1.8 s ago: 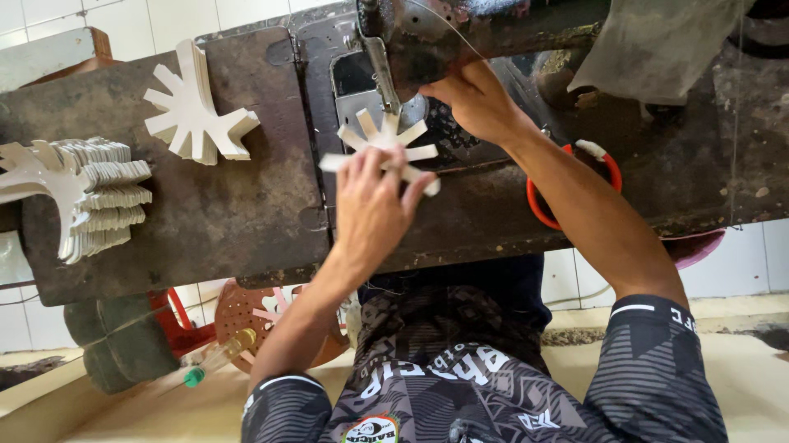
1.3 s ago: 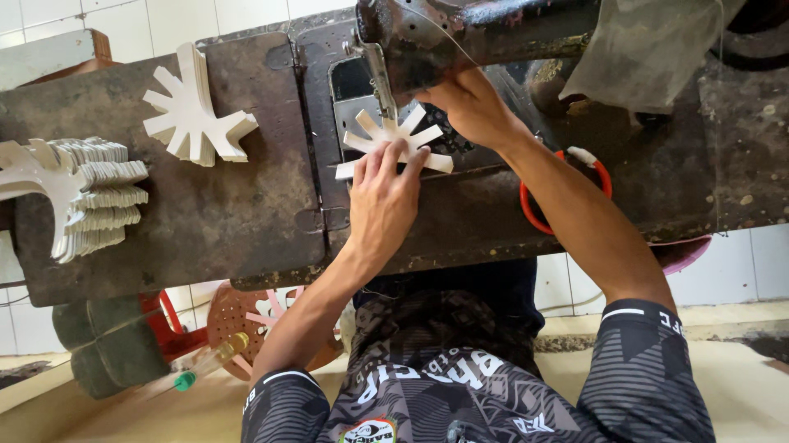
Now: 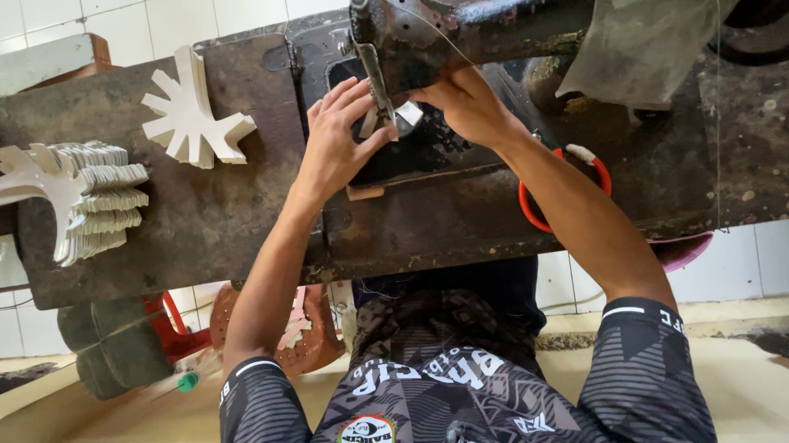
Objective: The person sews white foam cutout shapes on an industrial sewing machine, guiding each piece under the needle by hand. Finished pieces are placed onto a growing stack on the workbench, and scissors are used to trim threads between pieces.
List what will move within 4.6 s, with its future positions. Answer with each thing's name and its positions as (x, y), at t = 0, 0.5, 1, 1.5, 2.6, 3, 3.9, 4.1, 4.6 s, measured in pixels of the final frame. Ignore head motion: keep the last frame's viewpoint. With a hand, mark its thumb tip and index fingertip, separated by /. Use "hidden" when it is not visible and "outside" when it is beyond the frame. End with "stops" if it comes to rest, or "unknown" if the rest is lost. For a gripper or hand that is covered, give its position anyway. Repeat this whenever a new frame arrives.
white foam cutout: (376, 114) (368, 100) (384, 152) (391, 139) (370, 110) (372, 118) (342, 122) (376, 146) (387, 140)
left hand: (393, 133)/(382, 93) (385, 124)/(384, 93) (432, 196)/(391, 154) (395, 174)/(395, 148) (358, 115)/(353, 97) (394, 134)/(383, 93) (399, 168)/(364, 128) (430, 193)/(388, 150) (401, 170)/(391, 148)

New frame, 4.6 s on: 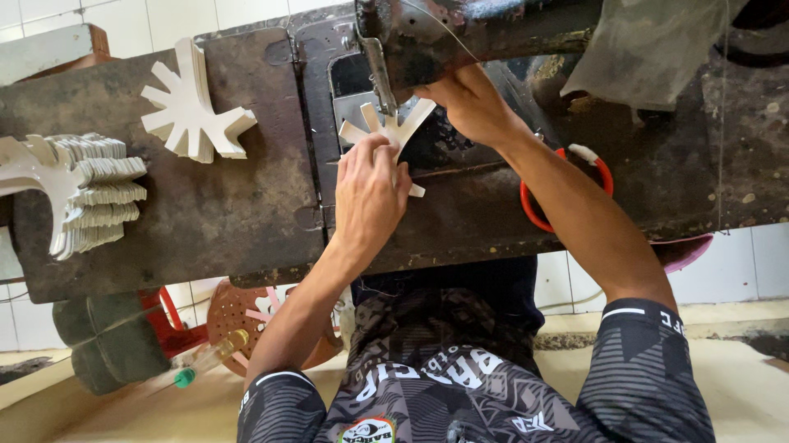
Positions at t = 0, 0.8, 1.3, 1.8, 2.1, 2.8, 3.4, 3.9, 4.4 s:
white foam cutout: (390, 137) (376, 115) (368, 97) (371, 93) (379, 103) (349, 33) stops
white foam cutout: (191, 107) (191, 107) (191, 107) (191, 107) (191, 107) (163, 123) (184, 130) (397, 187) (402, 180)
left hand: (403, 167)/(394, 145) (370, 145)/(375, 122) (400, 133)/(369, 102) (386, 132)/(386, 95) (382, 127)/(387, 90) (258, 80)/(240, 61) (154, 89)/(147, 93) (389, 153)/(385, 136) (409, 166)/(385, 133)
right hand: (425, 76)/(411, 60) (421, 83)/(411, 80) (425, 74)/(406, 55) (419, 78)/(403, 54) (474, 107)/(465, 96) unknown

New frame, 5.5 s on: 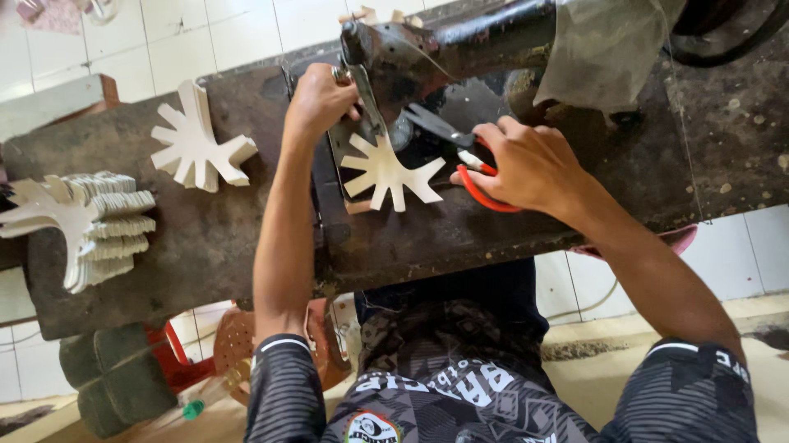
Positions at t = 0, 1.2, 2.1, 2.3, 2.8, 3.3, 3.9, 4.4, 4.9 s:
white foam cutout: (385, 20) (25, 241) (55, 228) (68, 221) (73, 222) (62, 209) stops
red-handled scissors: (473, 155) (537, 181) stops
left hand: (362, 81)/(362, 93) (4, 293)/(1, 281) outside (5, 249)/outside (11, 244)/outside outside (96, 283)/outside (104, 281)/(18, 292) (422, 188)/(384, 162)
right hand: (460, 179)/(481, 134) (406, 207)/(409, 178) (79, 233)/(67, 213) (79, 233)/(68, 212) (84, 234)/(67, 217) (86, 240)/(53, 214) (423, 207)/(417, 176) (463, 191)/(458, 165) (408, 154)/(393, 138)

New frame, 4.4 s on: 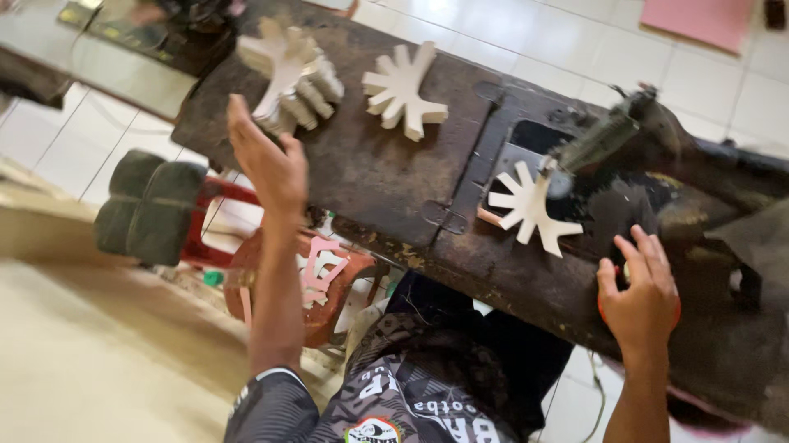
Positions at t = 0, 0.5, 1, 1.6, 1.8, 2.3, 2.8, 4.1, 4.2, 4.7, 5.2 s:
white foam cutout: (533, 207) (535, 202) (536, 194) (540, 174) (542, 171) (539, 166) (536, 164) (542, 144) (542, 144) (530, 128) (524, 136)
left hand: (300, 131)/(256, 94) (574, 237)/(561, 197) (571, 228)/(562, 195) (568, 218)/(564, 189) (562, 211)/(563, 187) (540, 193)/(554, 164) (554, 194)/(561, 162) (553, 181)/(561, 159) (554, 180)/(561, 158) (551, 187)/(554, 154) (548, 174)/(553, 160)
right hand: (605, 261)/(617, 240) (581, 205)/(577, 185) (577, 199)/(572, 181) (580, 199)/(573, 184) (582, 198)/(574, 183) (581, 200)/(575, 184) (592, 187)/(589, 201) (604, 164)/(595, 154) stops

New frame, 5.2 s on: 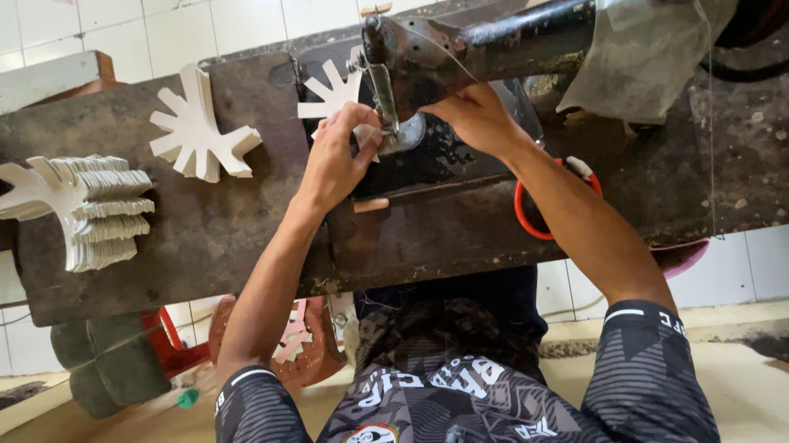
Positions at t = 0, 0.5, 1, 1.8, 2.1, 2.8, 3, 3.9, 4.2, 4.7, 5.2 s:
white foam cutout: (341, 105) (358, 158) (378, 170) (356, 128) (362, 99) (361, 93) (336, 115) (402, 156) (404, 149) (380, 147) (380, 121)
left hand: (377, 139)/(371, 123) (397, 159)/(377, 144) (414, 191)/(395, 162) (388, 164)/(384, 147) (382, 141)/(375, 112) (390, 137)/(381, 115) (394, 155)/(373, 122) (420, 192)/(427, 164) (431, 187)/(428, 157) (419, 179)/(401, 162) (375, 155)/(369, 118)
right hand: (421, 95)/(408, 89) (425, 96)/(419, 103) (418, 105)/(411, 96) (426, 104)/(414, 101) (422, 106)/(414, 101) (420, 103)/(408, 93) (420, 105)/(412, 97) (420, 102)/(412, 92) (421, 101)/(410, 92) (420, 103)/(408, 93) (422, 103)/(410, 100)

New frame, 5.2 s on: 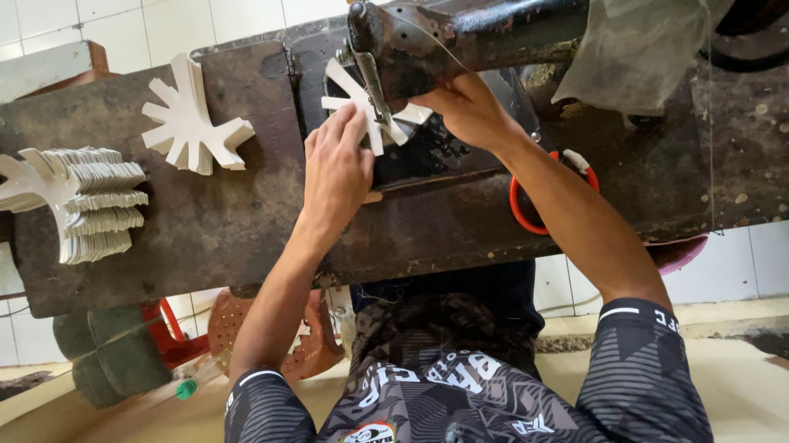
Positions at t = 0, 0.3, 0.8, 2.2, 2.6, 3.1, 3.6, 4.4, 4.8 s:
white foam cutout: (372, 113) (372, 111) (368, 100) (384, 134) (379, 134) (371, 113) (372, 114) (353, 127) (387, 158)
left hand: (368, 148)/(360, 110) (392, 139)/(381, 100) (385, 132)/(380, 103) (426, 176)/(416, 147) (394, 173)/(383, 155) (375, 144)/(364, 109) (386, 139)/(377, 107) (397, 173)/(365, 137) (426, 185)/(396, 153)
right hand: (415, 94)/(403, 92) (411, 96)/(400, 91) (411, 90)/(399, 85) (411, 95)/(400, 86) (412, 97)/(398, 80) (412, 94)/(398, 89) (412, 92)/(396, 76) stops

